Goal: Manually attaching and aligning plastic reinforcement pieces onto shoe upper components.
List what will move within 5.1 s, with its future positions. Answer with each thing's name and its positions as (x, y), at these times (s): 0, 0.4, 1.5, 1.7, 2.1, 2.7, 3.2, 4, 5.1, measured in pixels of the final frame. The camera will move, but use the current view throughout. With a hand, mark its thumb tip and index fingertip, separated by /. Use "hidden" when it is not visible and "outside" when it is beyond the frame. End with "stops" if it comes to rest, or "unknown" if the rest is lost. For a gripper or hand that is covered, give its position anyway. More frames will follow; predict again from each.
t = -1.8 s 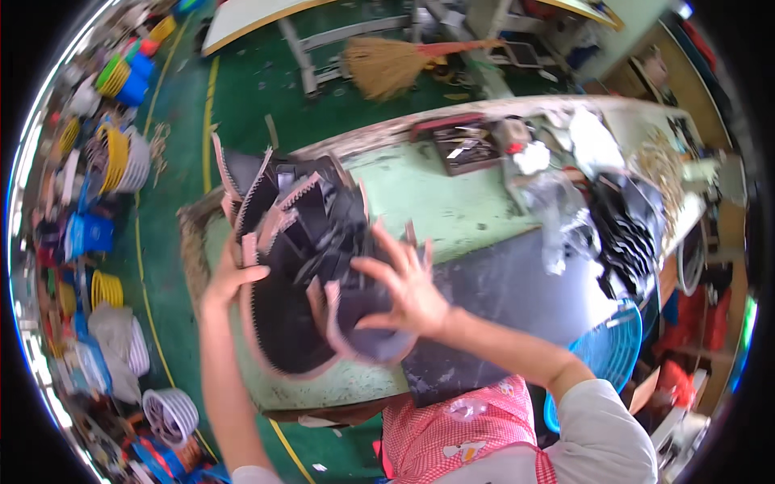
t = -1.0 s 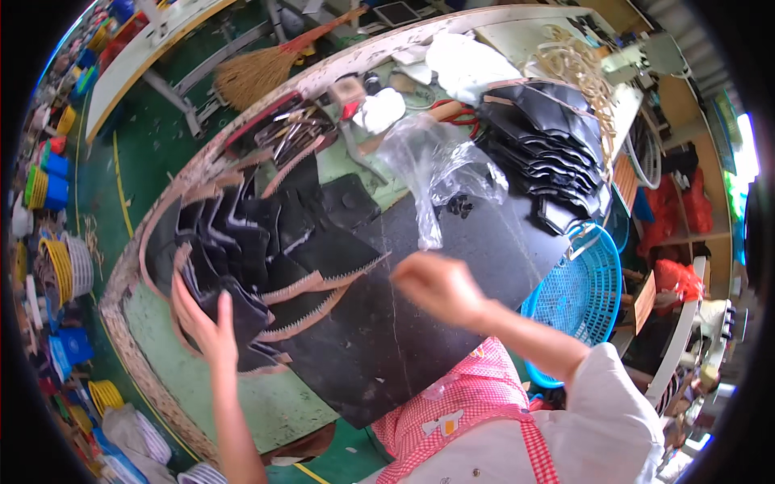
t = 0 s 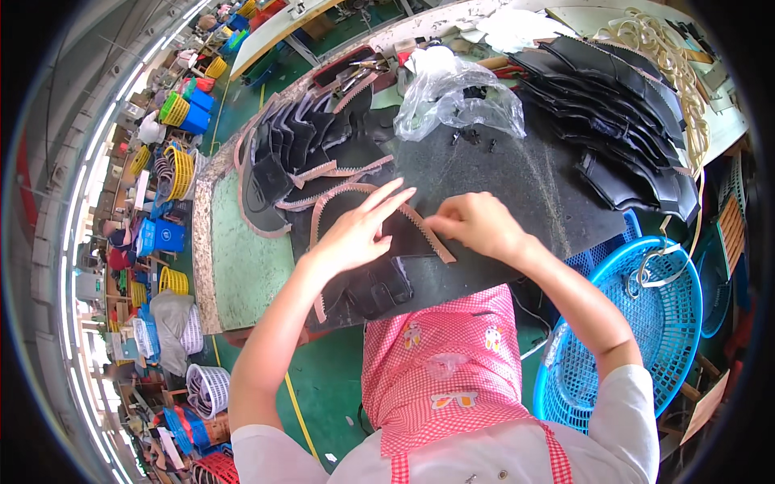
small black zipper slider: hidden hidden (497, 142) (458, 187) (406, 264) (415, 271) (417, 257) (383, 248) (400, 262)
left hand: (384, 241)/(410, 193) (385, 239)/(378, 234) (387, 265)/(390, 250) (384, 265)/(386, 244) (389, 264)/(390, 251) (384, 260)/(387, 247) (386, 262)/(388, 252) (383, 255)/(378, 242) (388, 255)/(390, 248)
right hand: (435, 222)/(443, 221) (411, 226)/(406, 232) (501, 149)/(505, 144) (459, 192)/(456, 181) (413, 268)/(410, 258) (431, 274)/(416, 261) (422, 262)/(419, 252) (387, 253)/(393, 240) (491, 247)/(487, 232)

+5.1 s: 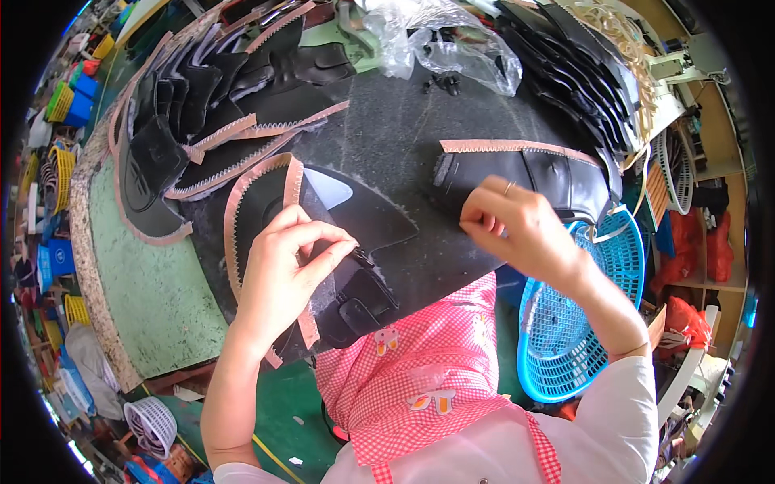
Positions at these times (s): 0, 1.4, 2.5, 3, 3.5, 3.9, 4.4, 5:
black shoe vamp with pink trim: (312, 248) (303, 248) (305, 248) (303, 247) (297, 241) (297, 241) (309, 234) (309, 236)
black shoe heel panel with pink trim: (527, 181) (475, 217) (467, 207) (469, 205) (461, 208) (449, 258) (459, 261) (462, 268)
left hand: (344, 249)/(344, 238) (347, 265)/(352, 245) (346, 237)/(342, 233) (346, 238)/(346, 231) (342, 233)/(334, 225) (333, 239)/(329, 226) (331, 311)/(329, 276) (350, 311)/(358, 286)
right hand: (481, 223)/(481, 206) (417, 249)/(413, 212) (389, 260)/(370, 245) (391, 268)/(385, 253) (400, 295)/(402, 283) (459, 270)/(461, 206) (457, 269)/(458, 214) (399, 302)/(392, 286)

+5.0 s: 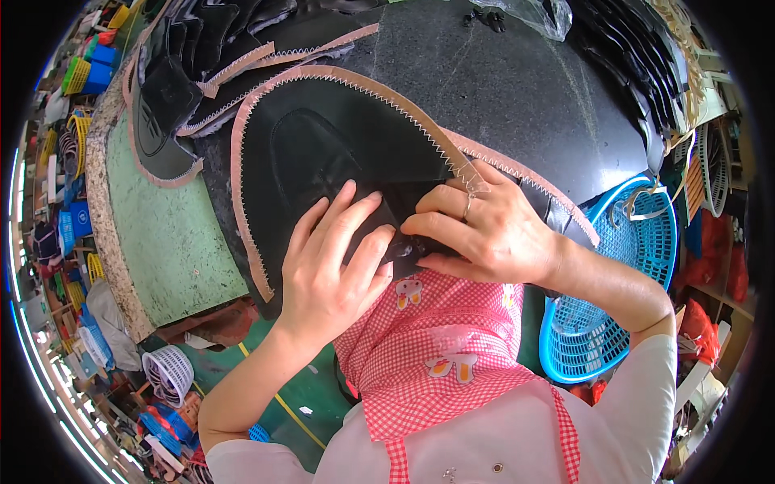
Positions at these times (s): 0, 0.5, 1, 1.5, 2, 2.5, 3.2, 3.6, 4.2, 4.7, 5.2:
black shoe heel panel with pink trim: (503, 218) (504, 217) (504, 210) (508, 193) (508, 189) (508, 188) (497, 185) (493, 180) stops
left hand: (373, 256)/(384, 227) (383, 255)/(389, 239) (384, 235)/(391, 223) (371, 162)/(403, 129) (350, 178)/(340, 157) (370, 180)/(375, 161) (380, 167)/(383, 162) (378, 165)/(385, 162) (375, 167)/(383, 167) (375, 173)/(386, 164) (375, 175)/(385, 168)
right hand: (428, 250)/(422, 230) (423, 237)/(430, 222) (421, 224)/(427, 207) (408, 177)/(414, 161) (412, 186)/(419, 168) (421, 206)/(412, 189) (405, 187)/(408, 173) (403, 187)/(403, 173) stops

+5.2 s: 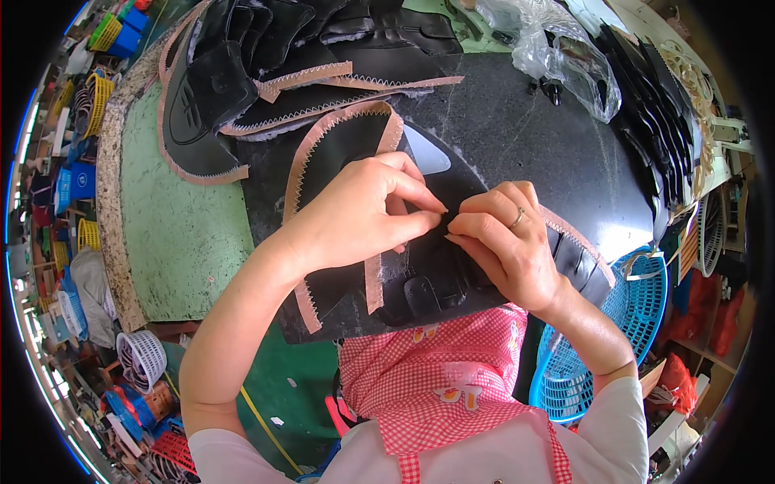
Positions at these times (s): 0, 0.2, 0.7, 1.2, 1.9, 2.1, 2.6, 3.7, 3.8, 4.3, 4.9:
black shoe vamp with pink trim: (377, 207) (375, 205) (371, 206) (367, 211) (555, 296) (581, 301) (602, 319) stops
black shoe heel panel with pink trim: (530, 244) (531, 244) (526, 252) (503, 262) (600, 364) (570, 381) (583, 367) stops
black shoe vamp with pink trim: (206, 104) (206, 104) (206, 104) (206, 104) (206, 104) (206, 104) (207, 106) (370, 203) (369, 201) (359, 197) (328, 209)
black shoe heel panel with pink trim: hidden hidden hidden hidden (627, 173) (627, 173) (649, 179) (615, 178) stops
left hand: (428, 223)/(436, 216) (435, 217)/(435, 211) (433, 212)/(429, 199) (420, 219)/(419, 202) (323, 125)/(333, 79) (251, 53)/(242, 12) (238, 60)/(226, 13) (389, 242)/(462, 214) (371, 183)/(431, 109) (405, 173)/(414, 154) (361, 219)/(366, 176)
right hand: (453, 243)/(453, 227) (453, 241)/(453, 224) (471, 277)/(473, 263) (520, 285)/(550, 228) (601, 374)/(604, 352) (586, 372)/(589, 363) (642, 186)/(659, 163) (545, 92)/(550, 84) (535, 98)/(538, 86) (449, 182)/(449, 186) (396, 230)/(405, 215)

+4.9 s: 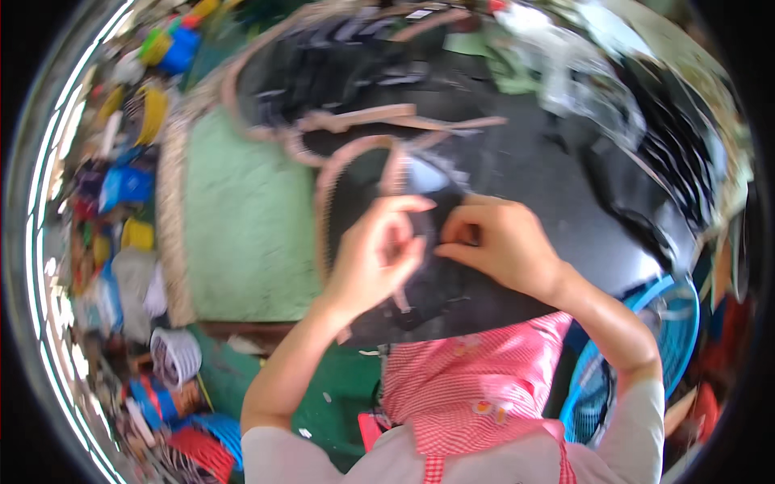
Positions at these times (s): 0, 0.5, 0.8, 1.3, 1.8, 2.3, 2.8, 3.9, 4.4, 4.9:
black shoe vamp with pink trim: (394, 230) (400, 229) (406, 225) (391, 234) (400, 231) (405, 231) (425, 242) stops
black shoe heel panel with pink trim: (632, 200) (632, 200) (632, 200) (632, 200) (632, 200) (632, 200) (637, 200) (581, 264) stops
small black zipper slider: hidden hidden hidden (486, 235) (457, 228) (453, 241) (473, 261) (483, 269) stops
left hand: (420, 241)/(426, 203) (471, 237)/(466, 231) (476, 236)/(469, 228) (444, 254)/(448, 221) (443, 250)/(443, 218) (440, 249)/(451, 227) (461, 246)/(461, 239) (466, 264)/(474, 248) stops
right hand: (449, 252)/(457, 239) (594, 130)/(588, 118) (564, 135)/(558, 125) (495, 213)/(479, 217) (465, 230)/(465, 220) (461, 255)/(464, 225) (620, 190)/(632, 161) (525, 274)/(529, 242) (518, 266)/(524, 237) (519, 269)/(522, 238)

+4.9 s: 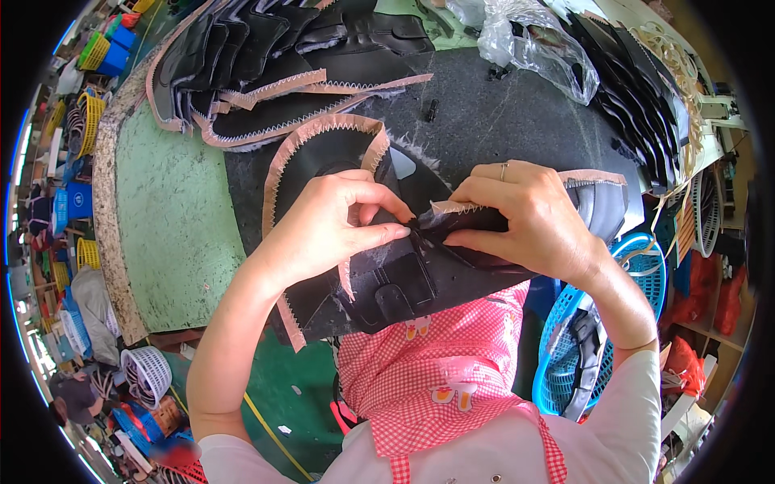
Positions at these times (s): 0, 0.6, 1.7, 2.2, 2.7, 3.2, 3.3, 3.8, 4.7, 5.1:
black shoe heel panel with pink trim: (530, 224) (530, 226) (535, 218) (534, 215) (527, 216) (521, 238) stops
left hand: (399, 237)/(402, 220) (402, 233)/(404, 218) (396, 241)/(406, 213) (404, 240)/(405, 208) (395, 223)/(402, 215) (400, 225)/(403, 218) (401, 224)/(403, 217) (403, 233)/(406, 217) (408, 215)/(400, 211) (406, 214)/(397, 206)
right hand: (462, 239)/(461, 204) (461, 241)/(461, 209) (444, 266)/(432, 252) (430, 239)/(427, 230) (486, 190)/(498, 129) (483, 222)/(499, 199) (492, 226)/(510, 206) (484, 221)/(502, 202) (453, 261)/(429, 231) (437, 258)/(431, 245)

